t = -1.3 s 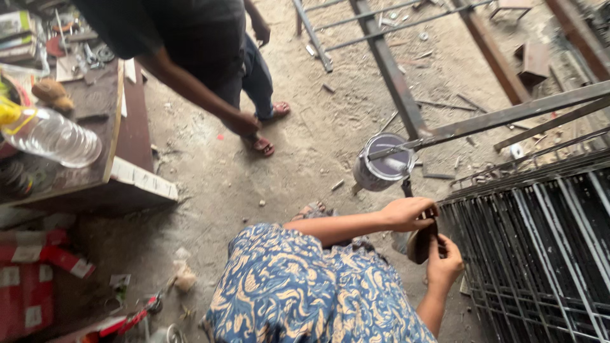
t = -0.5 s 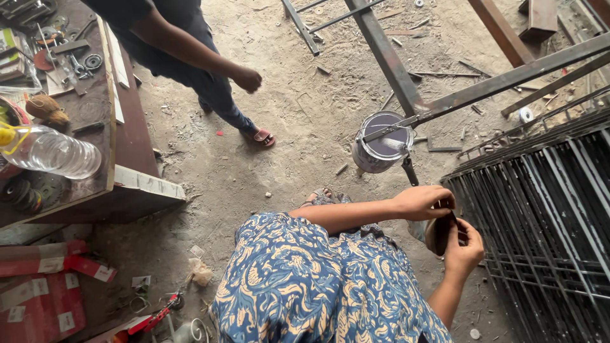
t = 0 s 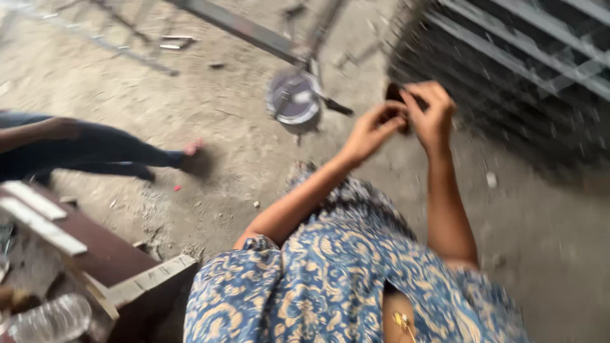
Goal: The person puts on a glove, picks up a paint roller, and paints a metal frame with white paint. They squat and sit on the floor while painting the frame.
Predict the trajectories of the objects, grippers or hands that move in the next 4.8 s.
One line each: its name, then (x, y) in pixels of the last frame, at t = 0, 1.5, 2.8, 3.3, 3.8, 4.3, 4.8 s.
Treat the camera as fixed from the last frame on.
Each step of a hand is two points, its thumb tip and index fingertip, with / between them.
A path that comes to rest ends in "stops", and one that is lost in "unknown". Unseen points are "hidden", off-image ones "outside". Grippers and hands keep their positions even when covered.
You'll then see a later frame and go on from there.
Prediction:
left hand: (402, 122)/(405, 110) (373, 57)/(402, 59) (371, 36)/(386, 27) (388, 57)/(382, 34) (406, 67)/(406, 37) (468, 76)/(484, 49) (454, 59)/(453, 40)
right hand: (406, 95)/(411, 88) (394, 80)/(395, 69) (373, 87)/(370, 83) (377, 94)/(375, 90) (398, 103)/(394, 102) (452, 98)/(449, 98) (444, 92)/(444, 96)

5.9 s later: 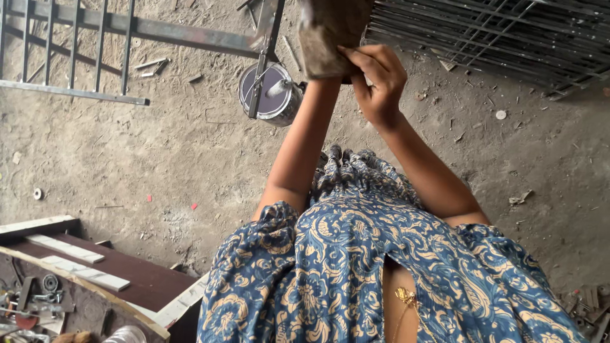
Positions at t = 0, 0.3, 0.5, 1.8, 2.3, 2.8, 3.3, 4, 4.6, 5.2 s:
small paint roller: hidden hidden hidden (304, 83) (300, 73) (284, 88) (289, 89) (315, 100) (320, 100) (321, 97)
left hand: (331, 6)/(329, 12) (318, 9)/(319, 19) (316, 10)/(318, 24) (180, 81)/(205, 92) (177, 95)/(200, 71) (166, 96)/(187, 68) (161, 93)/(186, 64) (192, 81)/(208, 58) (187, 76)/(213, 51) (185, 77)/(211, 52)
right hand: (352, 58)/(344, 48) (331, 77)/(319, 66) (325, 78)/(316, 69) (326, 99)/(325, 75) (331, 76)/(325, 65) (298, 89)/(299, 92) (302, 95)/(302, 87) (337, 107)/(337, 96) (337, 115)/(341, 104) (340, 112)/(344, 102)

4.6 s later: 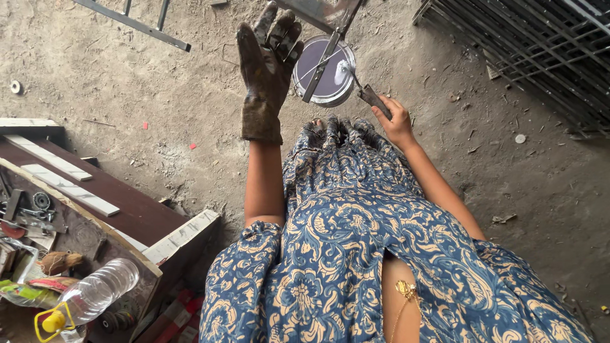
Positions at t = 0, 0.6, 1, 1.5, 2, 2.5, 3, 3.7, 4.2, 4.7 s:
small paint roller: (361, 88) (365, 86) (368, 79) (367, 81) (365, 81) (367, 77) (385, 64) (380, 71) (379, 68) (375, 86)
left hand: (238, 29)/(272, 7) (235, 29)/(270, 7) (241, 32)/(267, 9) (251, 29)/(277, 8) (299, 45)/(257, 24) (283, 33)/(257, 11) (270, 33)/(249, 9) (306, 39)/(277, 12) (295, 41)/(260, 18) (264, 26)/(297, 6)
right hand: (374, 108)/(379, 97) (379, 108)/(384, 96) (382, 102)/(387, 90) (381, 103)/(386, 89) (381, 103)/(386, 88) (383, 99)/(391, 83) (398, 86)/(405, 77) (395, 92)/(391, 91) (392, 92)/(399, 82) (389, 106)/(396, 90)

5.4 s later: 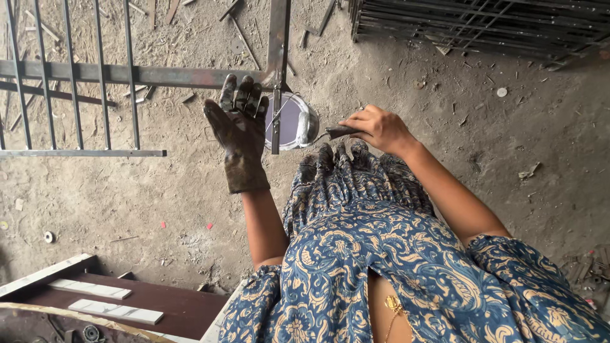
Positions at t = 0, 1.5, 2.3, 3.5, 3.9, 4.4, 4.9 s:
small paint roller: (326, 132) (504, 55) (524, 81) (609, 152) outside (608, 77) outside
left hand: (202, 102)/(232, 77) (254, 40)/(295, 27) (236, 20)/(271, 3) (270, 19)/(310, 2) (263, 0)/outside outside (255, 11)/outside
right hand: (350, 137)/(342, 126) (500, 96)/(479, 77) (508, 117)/(489, 105) (572, 164)/(578, 156) outside (580, 99)/(586, 88) outside

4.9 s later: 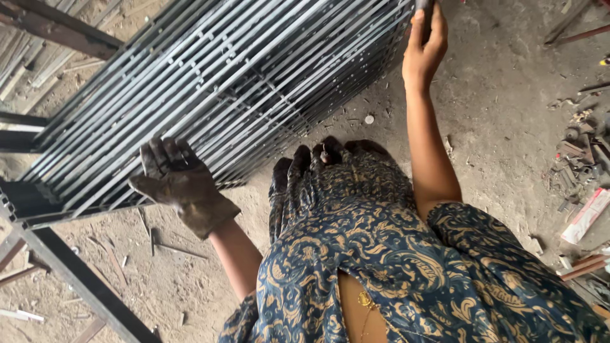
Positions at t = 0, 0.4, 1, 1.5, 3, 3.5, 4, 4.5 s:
small paint roller: (425, 8) outside outside (336, 39) (368, 30) (377, 23) (382, 41) (353, 14)
left hand: (130, 184)/(144, 153) (119, 191)/(133, 154) (99, 228)/(107, 194) (103, 200)/(118, 167) (116, 198)/(138, 167) (126, 193)/(146, 161) (138, 194)/(148, 161) (236, 103)/(236, 66)
right hand: (422, 15)/outside (429, 0)/outside (379, 1)/(368, 1) (334, 46)/(328, 47) (384, 36)/(359, 36) (389, 46)/(369, 39) (390, 68)/(373, 60) (370, 40)/(350, 38)

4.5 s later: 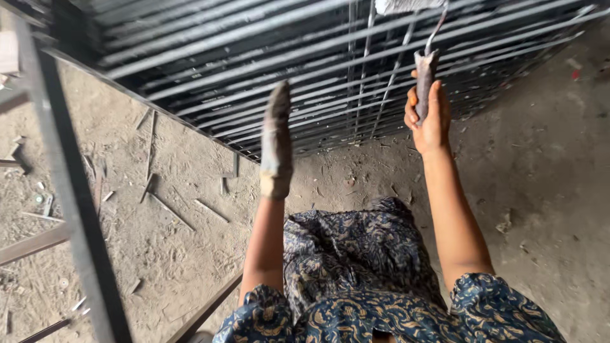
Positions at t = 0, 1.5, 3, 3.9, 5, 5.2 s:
small paint roller: (426, 51) (402, 83) (262, 99) (262, 100) (415, 56) (403, 55)
left hand: (270, 131)/(280, 88) (324, 100)/(298, 87) (286, 109)/(290, 96) (317, 107)/(296, 94) (332, 108)/(309, 90) (332, 107)/(309, 89)
right hand: (441, 84)/(415, 76) (403, 107)/(404, 101) (278, 106)/(279, 96) (275, 105)/(277, 93) (424, 69)/(433, 62) (412, 70)/(422, 62)

